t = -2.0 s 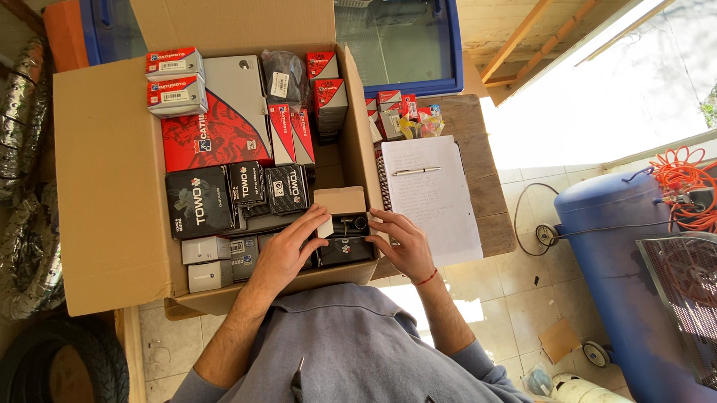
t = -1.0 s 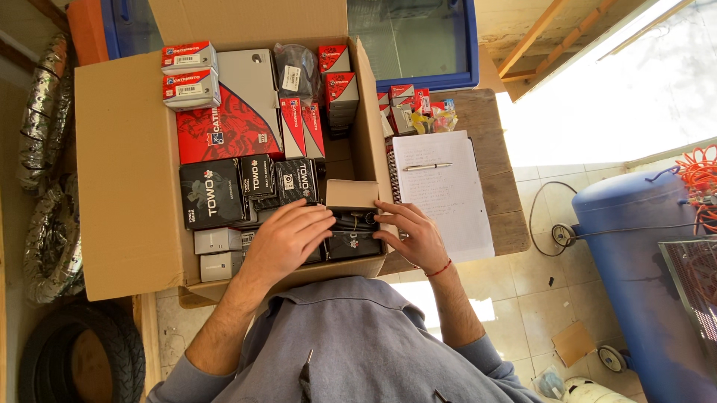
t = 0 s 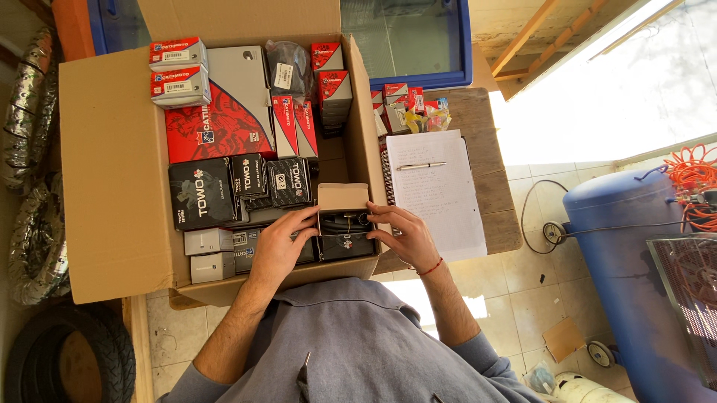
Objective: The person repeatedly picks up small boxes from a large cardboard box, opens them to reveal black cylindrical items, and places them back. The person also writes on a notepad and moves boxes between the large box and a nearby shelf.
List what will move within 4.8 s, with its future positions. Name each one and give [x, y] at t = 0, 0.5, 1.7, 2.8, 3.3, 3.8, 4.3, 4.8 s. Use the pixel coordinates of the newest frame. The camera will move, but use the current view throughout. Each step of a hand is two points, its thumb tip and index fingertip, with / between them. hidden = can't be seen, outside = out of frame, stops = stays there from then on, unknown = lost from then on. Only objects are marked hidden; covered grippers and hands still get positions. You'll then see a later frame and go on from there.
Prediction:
left hand: [315, 229]/[320, 206] [314, 228]/[319, 205] [287, 221]/[289, 205] [318, 240]/[328, 224] [319, 241]/[329, 225] [307, 228]/[315, 208] [321, 205]/[326, 198] [324, 223]/[328, 221]
right hand: [364, 234]/[364, 219] [362, 235]/[362, 220] [364, 234]/[366, 211] [380, 239]/[387, 220] [368, 240]/[368, 222] [372, 234]/[367, 224] [374, 236]/[369, 224] [370, 224]/[368, 209]

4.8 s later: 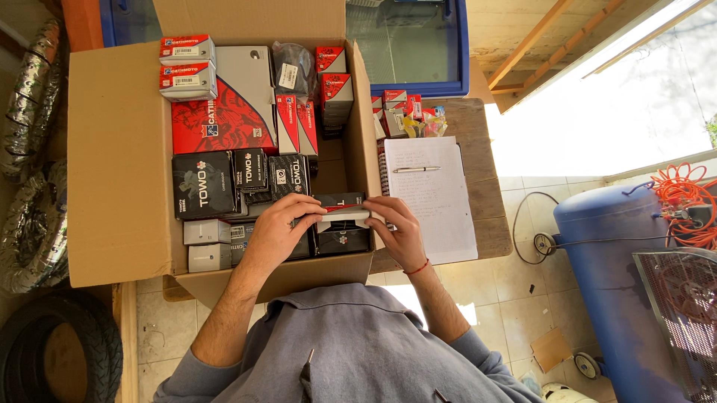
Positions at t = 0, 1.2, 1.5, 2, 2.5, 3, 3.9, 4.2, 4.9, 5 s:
small red and gray Catimoto parts box: [342, 214] [341, 212] [340, 212] [341, 213] [341, 215] [341, 214] [338, 217] [328, 214] [307, 211] [305, 211]
left hand: [320, 215]/[324, 213] [320, 224]/[322, 221] [322, 224]/[324, 223] [324, 226]/[323, 225] [322, 232]/[321, 232] [319, 234]/[319, 231] [314, 223]/[315, 209] [310, 239]/[304, 200] [289, 235]/[282, 194] [287, 237]/[281, 195]
right hand: [365, 218]/[363, 203] [365, 224]/[361, 218] [364, 224]/[360, 217] [365, 222]/[361, 218] [365, 227]/[362, 222] [360, 228]/[361, 217] [353, 237]/[352, 194] [342, 234]/[344, 188] [333, 217]/[332, 180] [330, 216]/[333, 177]

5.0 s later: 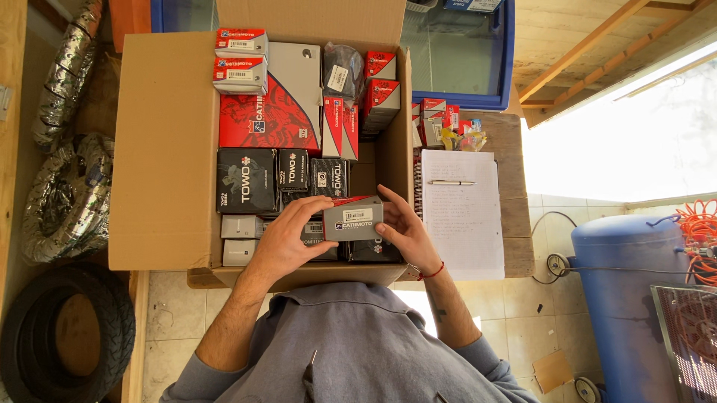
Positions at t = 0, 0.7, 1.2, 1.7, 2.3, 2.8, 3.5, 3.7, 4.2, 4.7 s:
small red and gray Catimoto parts box: [353, 219] [335, 220] [322, 223] [299, 229] [282, 241] [280, 244] [278, 229] stops
left hand: [333, 244]/[334, 203] [314, 245]/[314, 202] [253, 206]/[265, 191] [232, 206]/[249, 198] [226, 208]/[243, 200] [221, 210]/[239, 202] [226, 207]/[240, 199] [225, 205]/[240, 198] [233, 206]/[248, 200] [246, 208]/[261, 204]
right hand: [376, 227]/[381, 187] [359, 218]/[352, 200] [342, 221]/[336, 206] [312, 227]/[311, 211] [279, 253]/[284, 223] [272, 259]/[271, 232] [275, 244]/[276, 218] [285, 235]/[298, 224] [253, 248]/[268, 241] [273, 242]/[276, 240]

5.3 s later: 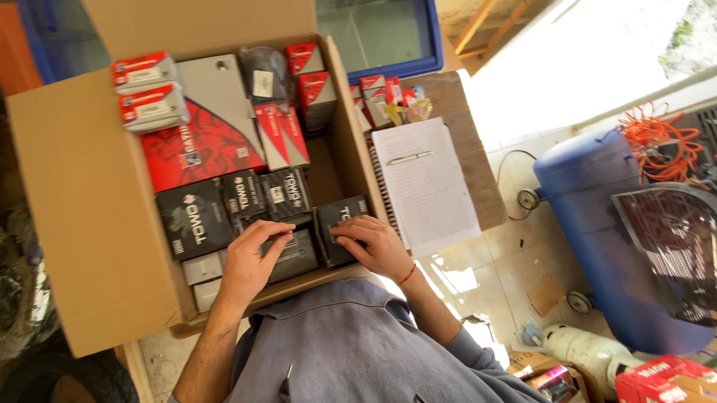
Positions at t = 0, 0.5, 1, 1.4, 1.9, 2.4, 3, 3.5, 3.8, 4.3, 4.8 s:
left hand: [286, 235]/[294, 225] [352, 225]/[367, 217] [389, 223]/[390, 204] [387, 223]/[386, 206] stops
right hand: [337, 239]/[333, 235] [392, 212]/[387, 207] [434, 161]/[433, 152] [424, 155]/[422, 147] [424, 159]/[421, 148] [422, 163]/[417, 158] [424, 160]/[421, 150] [420, 164]/[415, 157] [420, 163]/[415, 156] [416, 164]/[412, 155] [411, 160]/[409, 147]

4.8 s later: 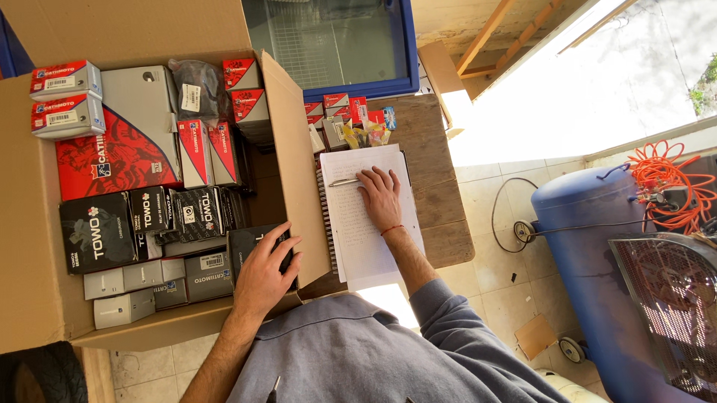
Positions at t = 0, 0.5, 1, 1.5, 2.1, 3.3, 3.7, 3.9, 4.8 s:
left hand: [299, 254]/[299, 239] [298, 254]/[299, 238] [298, 254]/[299, 239] [298, 255]/[298, 240] [297, 254]/[298, 239] [191, 294]/[198, 283] [101, 354]/[109, 349] [72, 379]/[74, 368] outside
right hand: [358, 187]/[356, 174] [361, 187]/[356, 182] [365, 186]/[361, 177] [363, 187]/[359, 180] [368, 185]/[367, 181] [271, 309]/[274, 297] [200, 340]/[190, 333] [157, 356]/[140, 347] outside

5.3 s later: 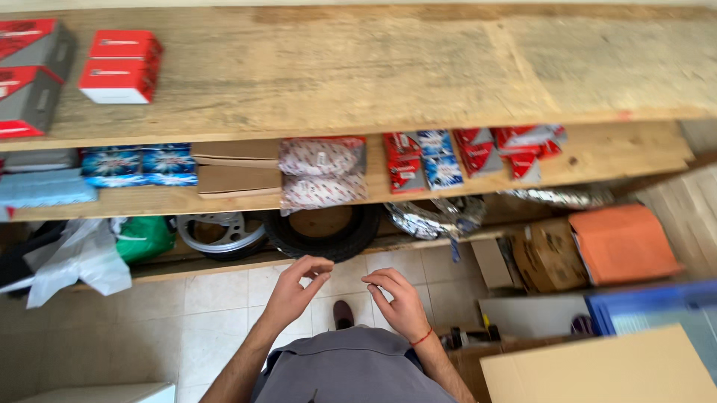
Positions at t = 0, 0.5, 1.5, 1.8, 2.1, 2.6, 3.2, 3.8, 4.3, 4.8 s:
small red-topped Catimoto box: [118, 82] [118, 82] [118, 82] [118, 82] [118, 78] [114, 93] [141, 136] [163, 175] [185, 191] [233, 223]
left hand: [328, 274]/[334, 266] [238, 213]/[247, 204] [58, 98]/[44, 68] [67, 86]/[46, 58] [89, 91]/[84, 78] [76, 106]/[73, 92] [98, 160]/[89, 128] [121, 192]/[127, 153] [137, 199]/[151, 163] [179, 219]/[196, 193]
right hand: [371, 285]/[363, 282] [314, 236]/[306, 233] [137, 122]/[130, 96] [119, 96]/[137, 67] [120, 91]/[143, 74] [122, 109]/[134, 82] [159, 156]/[177, 124] [164, 194]/[191, 167] [180, 216]/[209, 191] [230, 248]/[265, 229]

